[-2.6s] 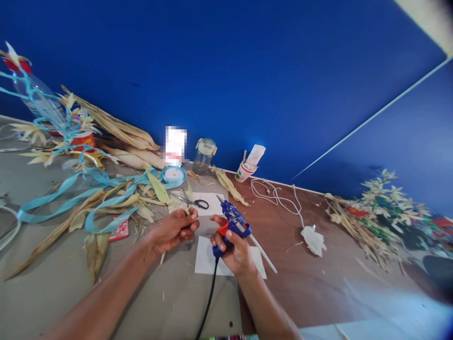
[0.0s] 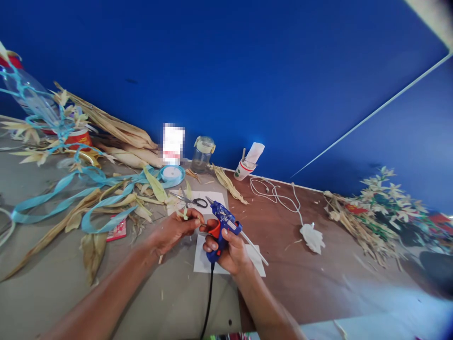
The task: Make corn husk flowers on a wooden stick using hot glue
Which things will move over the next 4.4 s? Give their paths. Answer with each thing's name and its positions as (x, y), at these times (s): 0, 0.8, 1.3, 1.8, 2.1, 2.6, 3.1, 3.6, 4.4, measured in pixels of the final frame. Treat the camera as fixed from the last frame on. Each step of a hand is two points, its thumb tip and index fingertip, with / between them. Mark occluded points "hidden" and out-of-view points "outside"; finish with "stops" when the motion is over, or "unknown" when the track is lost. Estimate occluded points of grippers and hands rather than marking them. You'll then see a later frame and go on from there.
blue hot glue gun: (224, 220) (222, 225) (221, 221) (218, 235) (216, 239) (214, 238) stops
left hand: (203, 221)/(201, 223) (203, 218)/(201, 219) (202, 219)/(198, 220) (192, 207)/(183, 214) stops
right hand: (223, 231)/(211, 224) (215, 237)/(209, 231) (221, 232)/(208, 226) (210, 243)/(208, 242) (206, 245)/(209, 247) (204, 245)/(213, 249) stops

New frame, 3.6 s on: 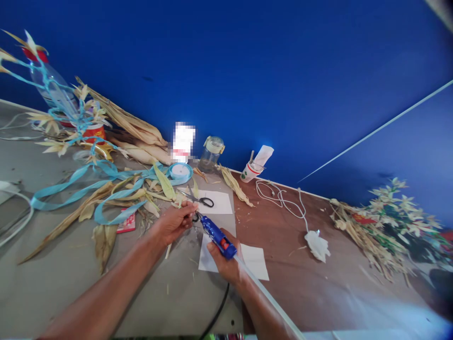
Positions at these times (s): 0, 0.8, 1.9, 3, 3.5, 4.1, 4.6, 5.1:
blue hot glue gun: (219, 237) (219, 238) (220, 239) (227, 232) (224, 234) (220, 237) stops
right hand: (209, 244)/(217, 248) (209, 245)/(218, 250) (211, 244)/(218, 249) (222, 237)/(214, 242) (215, 241)/(210, 240) (209, 244)/(209, 240) stops

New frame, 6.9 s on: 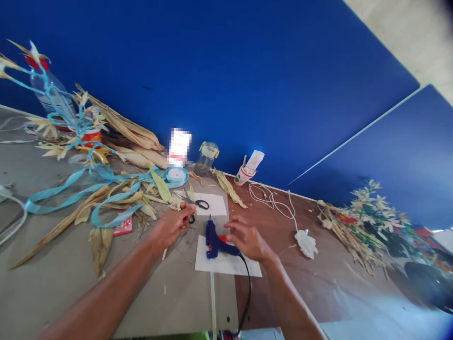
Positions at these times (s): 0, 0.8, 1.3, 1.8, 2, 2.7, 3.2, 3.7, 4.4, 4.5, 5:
thin stick with corn husk flower: (189, 209) (188, 211) (187, 208) (186, 210) (186, 211) (188, 211) (196, 206) (200, 206) (204, 209) stops
left hand: (197, 207)/(188, 214) (202, 211)/(195, 219) (203, 209)/(203, 209) (203, 209)/(201, 211) (202, 209)/(201, 211) (203, 213)/(202, 215) (202, 215)/(202, 215) (202, 209)/(201, 212) stops
right hand: (227, 236)/(222, 228) (203, 215)/(203, 219) (202, 208)/(205, 200) (204, 205)/(208, 198) (202, 207)/(208, 198) (206, 207)/(210, 209) (219, 198)/(221, 201) (217, 198)/(216, 201) (215, 199)/(214, 205) stops

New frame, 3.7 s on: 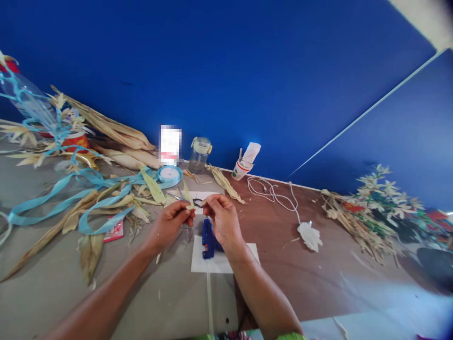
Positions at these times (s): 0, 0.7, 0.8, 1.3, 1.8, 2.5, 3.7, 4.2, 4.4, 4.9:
right hand: (208, 197)/(208, 201) (206, 199)/(206, 205) (205, 199)/(205, 205) (203, 201)/(202, 206) (202, 201)/(202, 206) (209, 198)/(201, 206) (191, 211)/(194, 211) (192, 211)/(192, 208) (190, 212)/(194, 207) (195, 209)/(195, 211)

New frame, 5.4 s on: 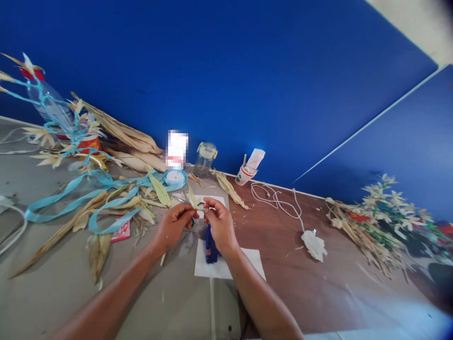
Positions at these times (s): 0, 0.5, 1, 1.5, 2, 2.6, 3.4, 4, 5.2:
right hand: (205, 210)/(203, 201) (206, 206)/(202, 210) (201, 210)/(198, 205) (200, 210)/(204, 209) (198, 211)/(203, 211) (199, 213)/(203, 206) stops

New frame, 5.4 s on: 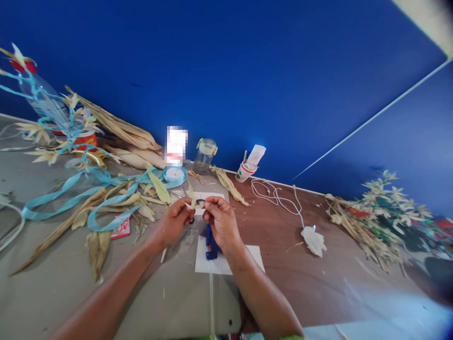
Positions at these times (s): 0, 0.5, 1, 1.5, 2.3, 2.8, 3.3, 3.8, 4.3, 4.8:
thin stick with corn husk flower: (193, 207) (186, 208) (180, 208) (179, 207) (179, 206) (178, 205) (177, 204) (177, 205) (180, 206) (181, 207)
left hand: (195, 206)/(197, 209) (196, 210)/(197, 211) (197, 211)/(198, 210) (194, 211)/(199, 211) (195, 210)/(193, 212) (194, 211)/(194, 214) (192, 205)/(191, 210) (197, 209)/(198, 210) (195, 213)/(197, 214) (196, 214)/(198, 218)
right hand: (205, 204)/(208, 202) (205, 205)/(207, 199) (203, 210)/(199, 204) (200, 213)/(192, 212) (201, 207)/(203, 205) (203, 206)/(205, 203) (214, 199)/(216, 196) (205, 208)/(201, 201) (199, 214)/(191, 210) (201, 212)/(195, 210)

